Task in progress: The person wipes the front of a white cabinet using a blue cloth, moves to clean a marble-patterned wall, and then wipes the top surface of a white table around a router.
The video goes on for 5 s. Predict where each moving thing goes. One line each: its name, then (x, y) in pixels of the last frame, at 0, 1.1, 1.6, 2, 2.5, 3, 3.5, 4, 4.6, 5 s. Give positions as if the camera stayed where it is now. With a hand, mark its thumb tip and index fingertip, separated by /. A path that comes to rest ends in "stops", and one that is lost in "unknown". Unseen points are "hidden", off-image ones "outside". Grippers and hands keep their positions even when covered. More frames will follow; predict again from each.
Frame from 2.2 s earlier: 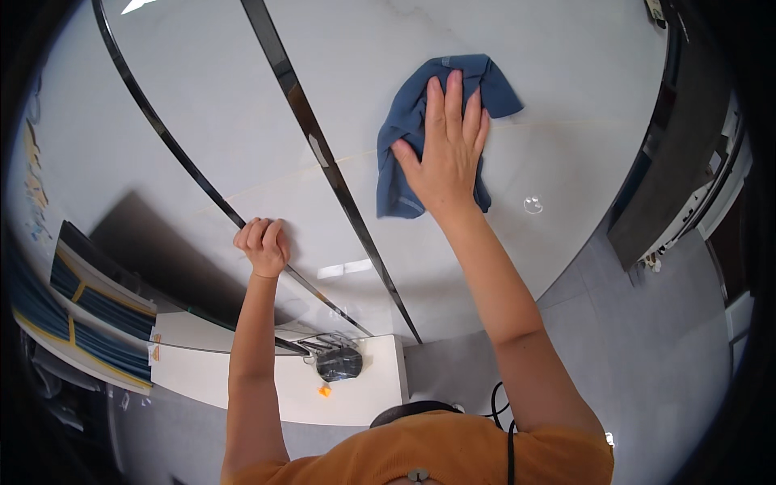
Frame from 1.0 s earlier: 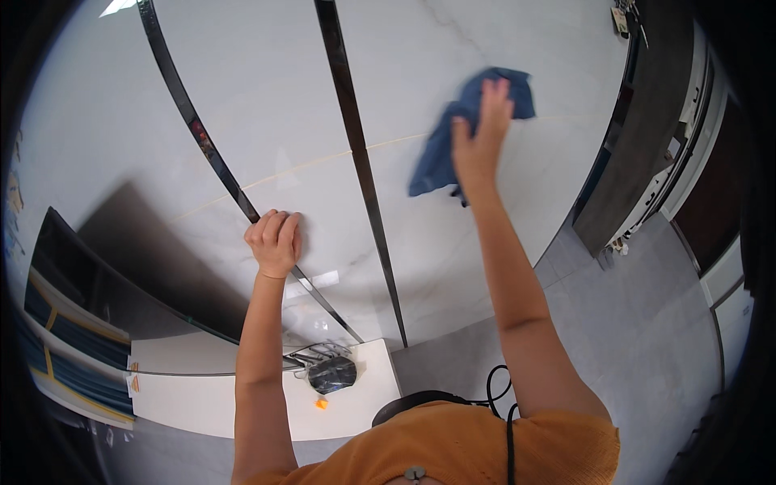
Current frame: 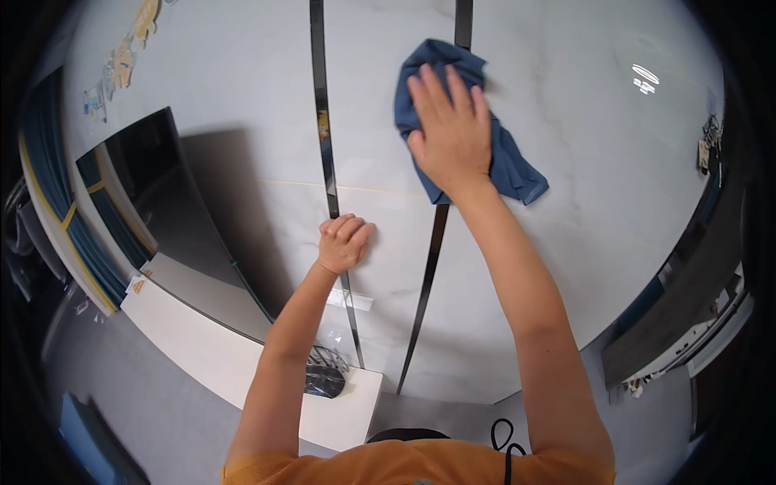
blue cloth: (458, 124) (643, 260) (548, 195) (664, 218) (601, 243) (677, 205) (589, 327) (558, 287) (624, 293) (557, 255)
left hand: (361, 234)/(371, 226) (455, 212)/(462, 194) (437, 196)/(441, 178) (425, 194)/(427, 175) (400, 184)/(408, 167) (399, 185)/(405, 168) (396, 182)/(398, 165) (401, 179)/(404, 162) (395, 180)/(398, 165) (401, 182)/(405, 166)
right hand: (417, 135)/(411, 88) (646, 247)/(665, 241) (527, 193)/(542, 154) (653, 204)/(673, 184) (586, 243)/(596, 212) (675, 194)/(691, 180) (574, 320)/(587, 303) (546, 282)/(561, 258) (635, 279)/(649, 270) (540, 239)/(550, 217)

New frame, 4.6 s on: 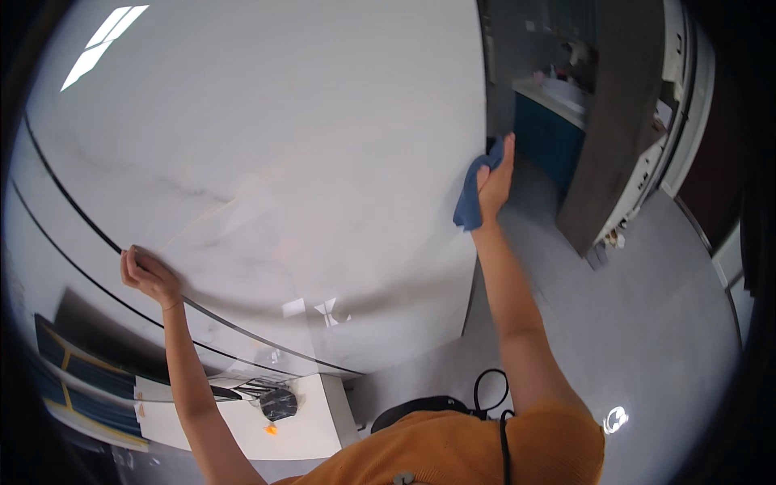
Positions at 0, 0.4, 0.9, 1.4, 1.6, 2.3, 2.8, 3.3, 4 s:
blue cloth: (479, 186) (308, 215) (475, 95) (300, 173) (238, 217) (215, 224) (420, 164) (215, 249) (243, 235)
left hand: (140, 255)/(130, 246) (144, 253)/(132, 244) (144, 254)/(134, 246) (147, 261)/(139, 249) (144, 276)/(137, 267) (156, 290)/(150, 281) (165, 275)/(159, 269) (169, 276)/(162, 268) (171, 279)/(163, 270)
right hand: (485, 160)/(506, 135) (275, 212)/(260, 187) (446, 72)/(463, 34) (272, 174)/(263, 134) (214, 223)/(197, 191) (207, 229)/(176, 201) (406, 135)/(423, 104) (208, 255)/(179, 229) (232, 238)/(201, 213)

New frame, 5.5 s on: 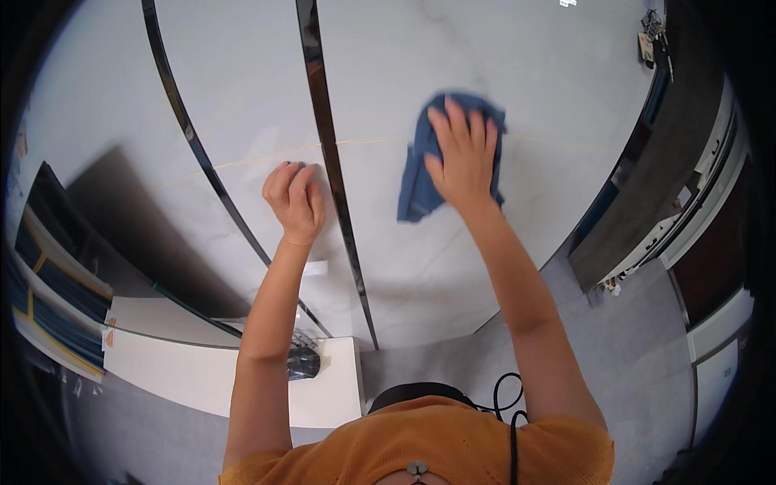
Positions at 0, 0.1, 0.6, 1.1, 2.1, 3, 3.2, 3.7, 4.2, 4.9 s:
blue cloth: (452, 153) (436, 111) (386, 251) (519, 241) (378, 198) (583, 194) (566, 203) (459, 237) (510, 237) (541, 251)
left hand: (308, 183)/(310, 166) (305, 183)/(305, 166) (279, 197)/(277, 178) (272, 190)/(272, 179) (287, 226)/(299, 228) (321, 206)/(319, 207) (318, 207)/(317, 207) (326, 255)/(330, 252) (353, 284)/(354, 280) (324, 281)/(329, 272)
right hand: (428, 155)/(429, 114) (405, 110)/(407, 65) (369, 258)/(342, 250) (506, 250)/(505, 226) (346, 207)/(342, 166) (574, 181)/(591, 165) (552, 191)/(570, 172) (434, 243)/(438, 215) (489, 238)/(504, 212) (538, 239)/(553, 228)

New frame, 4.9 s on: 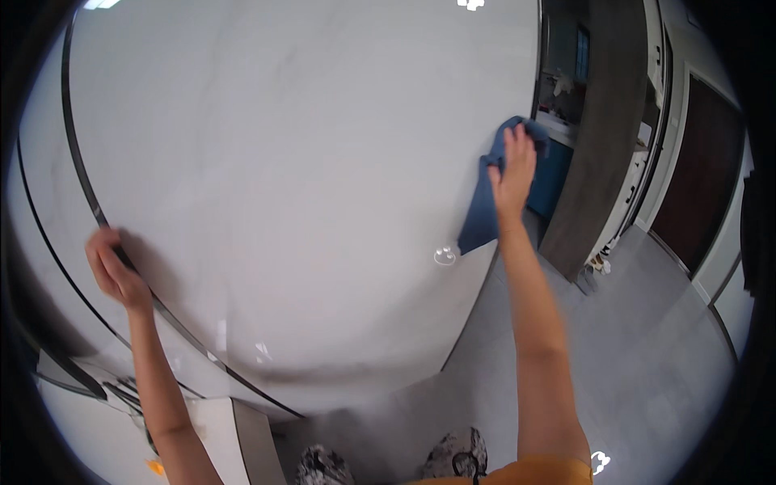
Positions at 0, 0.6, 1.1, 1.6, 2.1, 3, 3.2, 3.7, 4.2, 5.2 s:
blue cloth: (502, 179) (507, 171) (315, 174) (164, 244) (289, 242) (398, 170) (278, 219) (301, 293) (493, 254) (502, 290)
left hand: (101, 250)/(113, 239) (105, 236)/(115, 232) (98, 258)/(114, 258) (89, 272)/(106, 275) (152, 290)/(157, 291) (168, 289)/(169, 291) (165, 293)/(169, 294) (189, 324)/(194, 321) (175, 320)/(177, 316) (198, 345)/(197, 344)
right hand: (488, 163)/(506, 131) (497, 145)/(516, 117) (283, 164)/(282, 108) (146, 249)/(113, 211) (271, 242)/(251, 199) (371, 144)/(380, 98) (251, 218)/(230, 167) (280, 307)/(249, 276) (476, 248)/(489, 221) (487, 298)/(503, 263)

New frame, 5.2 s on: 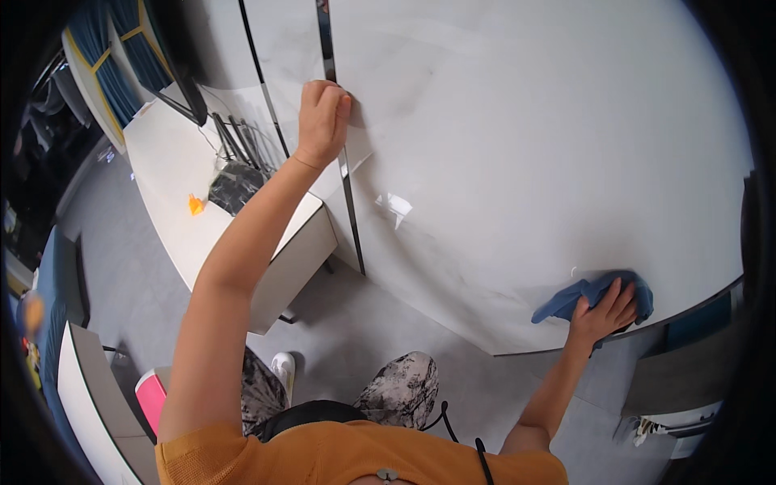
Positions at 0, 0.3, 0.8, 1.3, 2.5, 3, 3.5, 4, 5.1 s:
blue cloth: (598, 301) (588, 283) (455, 222) (383, 191) (405, 238) (488, 281) (565, 332) (516, 350) (427, 328)
left hand: (347, 96)/(345, 98) (357, 128)/(359, 125) (338, 179)/(342, 177) (327, 189)/(331, 189) (345, 209)/(350, 206) (339, 211)/(345, 208) (394, 232)/(406, 226) (411, 269)/(418, 266) (367, 260)/(370, 259)
right hand: (582, 293)/(617, 276) (580, 274)/(609, 258) (439, 218)/(448, 184) (369, 194)/(356, 159) (386, 240)/(383, 210) (465, 275)/(473, 253) (588, 322)/(614, 325) (527, 345)/(548, 349) (460, 316)/(448, 310)

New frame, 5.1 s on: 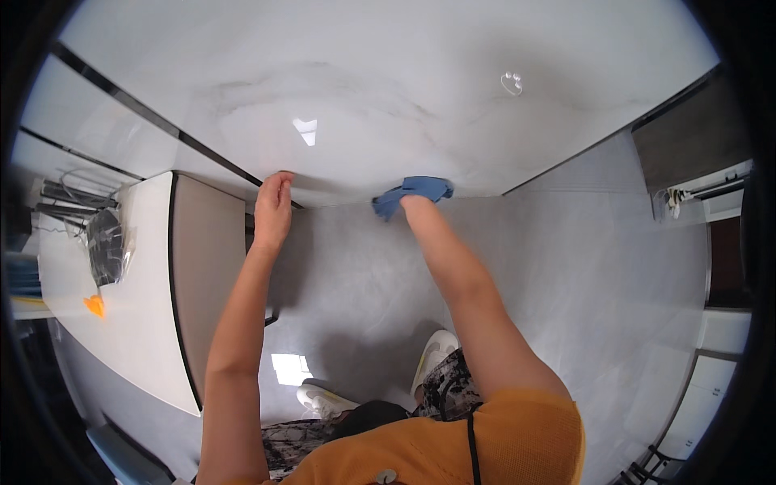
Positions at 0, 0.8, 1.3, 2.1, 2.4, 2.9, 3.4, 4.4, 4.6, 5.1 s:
blue cloth: (411, 194) (429, 178) (365, 133) (297, 190) (351, 199) (485, 182) outside (118, 119) (184, 134) hidden
left hand: (287, 182)/(290, 177) (267, 186)/(272, 183) (246, 182)/(252, 180) (253, 221)/(255, 213) (255, 227)/(256, 219) (280, 191)/(276, 180) (200, 164)/(198, 154) (169, 222)/(164, 216) (174, 225)/(167, 219) (190, 228)/(185, 230)
right hand: (440, 159)/(420, 158) (422, 180)/(390, 180) (350, 150)/(319, 137) (283, 197)/(267, 190) (328, 200)/(317, 194) (477, 184)/(463, 178) outside (119, 131)/(94, 139) (182, 144)/(162, 150) unknown

